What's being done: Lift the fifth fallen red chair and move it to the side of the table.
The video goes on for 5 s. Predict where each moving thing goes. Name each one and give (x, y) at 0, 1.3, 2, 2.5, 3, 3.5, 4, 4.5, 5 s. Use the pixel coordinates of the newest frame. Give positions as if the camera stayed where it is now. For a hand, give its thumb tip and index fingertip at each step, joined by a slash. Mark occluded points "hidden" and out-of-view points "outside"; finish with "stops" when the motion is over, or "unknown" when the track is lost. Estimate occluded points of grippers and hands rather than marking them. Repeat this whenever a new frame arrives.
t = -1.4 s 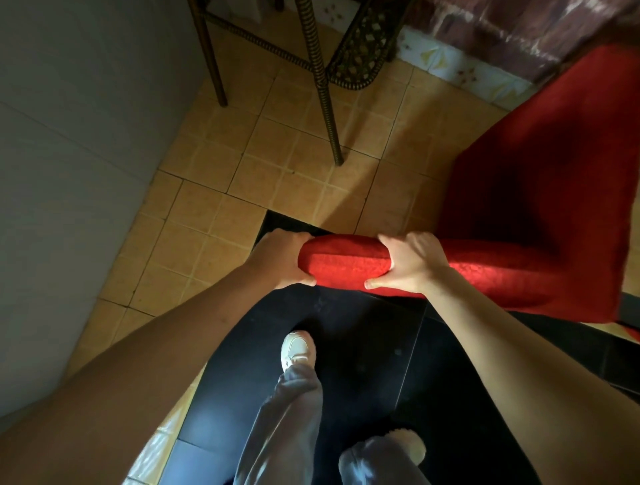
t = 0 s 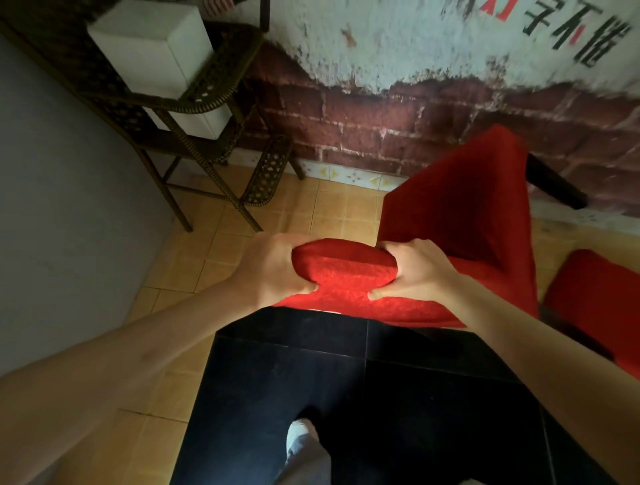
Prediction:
red covered chair: (440, 245) outside outside outside outside outside outside outside outside
left hand: (318, 291)/(329, 240) (622, 316)/outside outside outside outside/(632, 224) outside outside outside (617, 329)/(605, 255)
right hand: (362, 295)/(373, 250) (581, 317)/(580, 255) outside outside outside outside outside outside outside

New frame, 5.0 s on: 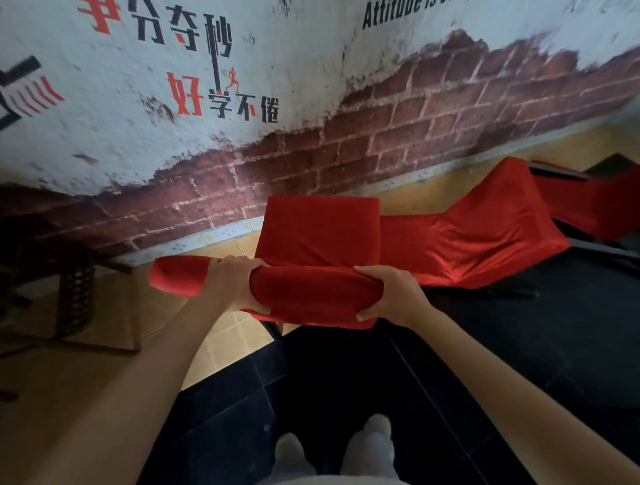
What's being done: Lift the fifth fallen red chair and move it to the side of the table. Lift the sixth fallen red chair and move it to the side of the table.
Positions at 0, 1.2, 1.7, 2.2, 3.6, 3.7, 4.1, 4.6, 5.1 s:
red covered chair: (310, 270) (301, 302) (319, 344) (313, 345) (310, 344) (317, 369) stops
left hand: (275, 313)/(268, 272) (211, 364)/(228, 310) (222, 412)/(251, 355) (217, 422)/(247, 361) (222, 431)/(259, 354) (236, 417)/(266, 344) (283, 391)/(305, 324) (435, 389)/(425, 323) (505, 369)/(486, 310)
right hand: (357, 320)/(355, 266) (280, 413)/(312, 347) outside/(327, 442) outside/(325, 445) outside/(333, 444) outside/(348, 440) (357, 462)/(409, 413) (521, 447)/(547, 397) (584, 421)/(600, 377)

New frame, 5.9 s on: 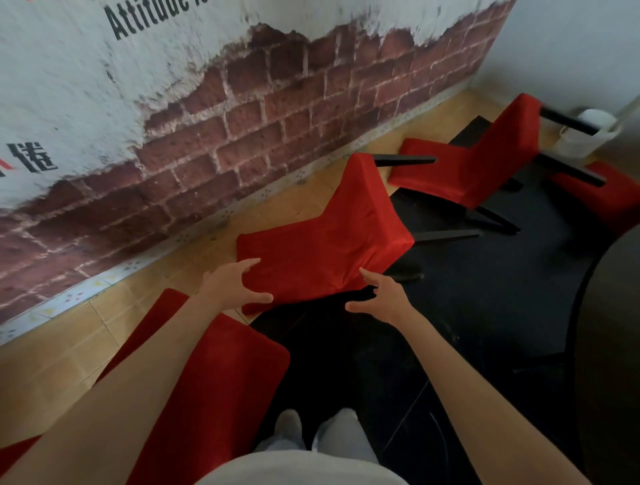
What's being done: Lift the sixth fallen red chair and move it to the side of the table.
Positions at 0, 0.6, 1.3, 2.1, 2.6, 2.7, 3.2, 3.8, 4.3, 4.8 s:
red covered chair: (335, 245) (335, 245) (335, 245) (335, 245) (335, 245) (335, 245) (311, 254) (314, 255) (317, 244) (322, 217)
left hand: (274, 295)/(259, 256) (312, 220)/(288, 197) (308, 214)/(281, 196) (276, 260)/(258, 252) (285, 289)/(263, 287) (287, 292)/(262, 293) (285, 291)/(261, 304) (287, 292)/(260, 303) (285, 278)/(257, 291) (277, 242)/(249, 253)
right hand: (343, 308)/(360, 270) (359, 217)/(361, 191) (351, 207)/(350, 186) (308, 251)/(321, 240) (298, 284)/(318, 276) (300, 287)/(322, 280) (303, 287)/(328, 284) (304, 287)/(328, 282) (304, 273)/(329, 268) (302, 235)/(326, 233)

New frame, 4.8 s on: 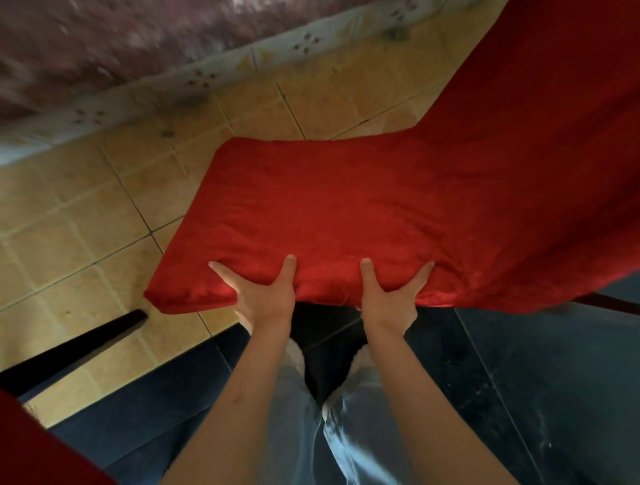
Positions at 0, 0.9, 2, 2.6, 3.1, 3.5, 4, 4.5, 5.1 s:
red covered chair: (445, 215) (511, 61) (497, 25) (425, 27) (420, 52) (406, 75) outside (277, 62) (270, 67)
left hand: (292, 253)/(208, 263) (302, 151)/(205, 153) (244, 148)/(136, 118) (203, 168)/(90, 143) (199, 165)/(97, 139) (185, 164)/(117, 146) (71, 214)/(87, 136) (89, 216)/(119, 145) (93, 215)/(99, 169)
right hand: (367, 256)/(435, 263) (387, 156)/(468, 163) (333, 177)/(416, 210) (290, 197)/(376, 232) (288, 197)/(377, 231) (277, 200)/(374, 223) (190, 229)/(244, 156) (194, 237)/(231, 161) (194, 233)/(224, 165)

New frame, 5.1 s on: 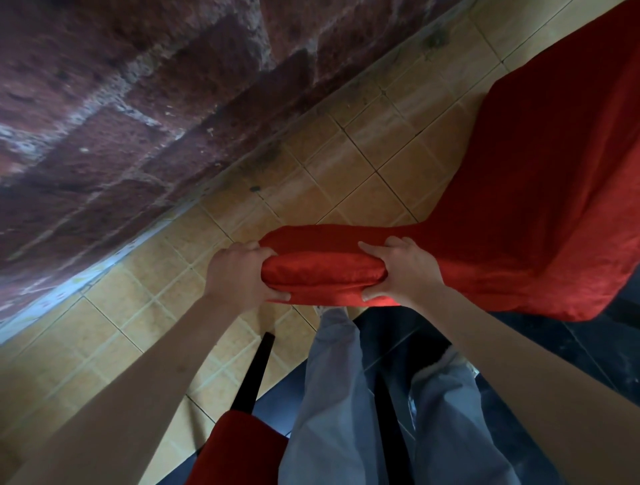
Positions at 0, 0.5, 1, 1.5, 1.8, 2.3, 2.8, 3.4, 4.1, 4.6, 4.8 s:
red covered chair: (480, 240) (481, 240) (475, 248) (519, 237) (630, 199) outside hidden hidden hidden hidden hidden
left hand: (294, 300)/(276, 262) (294, 298)/(277, 263) (294, 294)/(277, 264) (308, 267)/(277, 233) (339, 229)/(292, 174) (595, 138)/outside unknown
right hand: (359, 296)/(358, 236) (354, 292)/(357, 235) (356, 288)/(359, 237) (382, 265)/(384, 232) (431, 231)/(433, 202) (614, 185)/(602, 146) outside unknown

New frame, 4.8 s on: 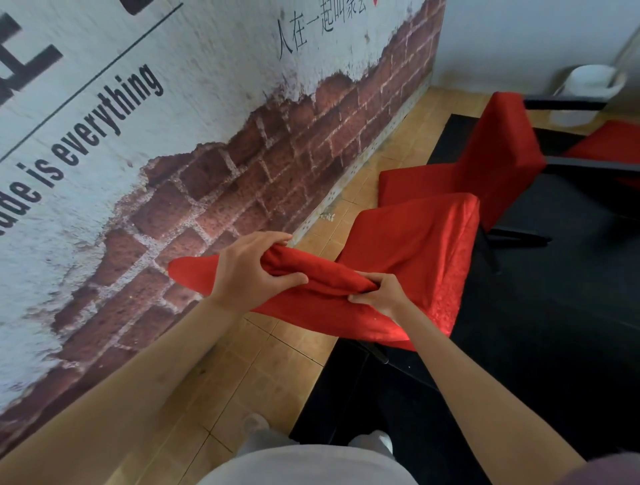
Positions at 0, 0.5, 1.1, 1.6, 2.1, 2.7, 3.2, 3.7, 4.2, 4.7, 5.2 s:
red covered chair: (360, 275) (366, 284) (381, 284) (392, 292) (412, 296) (396, 288) (403, 293) (402, 294) (386, 297) (345, 329) (286, 365)
left hand: (310, 274)/(290, 239) (349, 302)/(337, 230) (304, 323)/(296, 238) (344, 329)/(342, 259) (353, 327)/(348, 266) (341, 309)/(340, 251) (364, 307)/(371, 250) (359, 303)/(375, 247) (347, 301)/(358, 246) (299, 347)/(321, 284) (242, 375)/(281, 305)
right hand: (347, 302)/(352, 275) (376, 310)/(377, 282) (397, 332)/(395, 259) (438, 334)/(482, 244) (470, 341)/(527, 259) (455, 361)/(498, 268) (464, 374)/(518, 320) (457, 375)/(518, 324) (393, 357)/(440, 291) (344, 411)/(397, 346) (287, 448)/(348, 385)

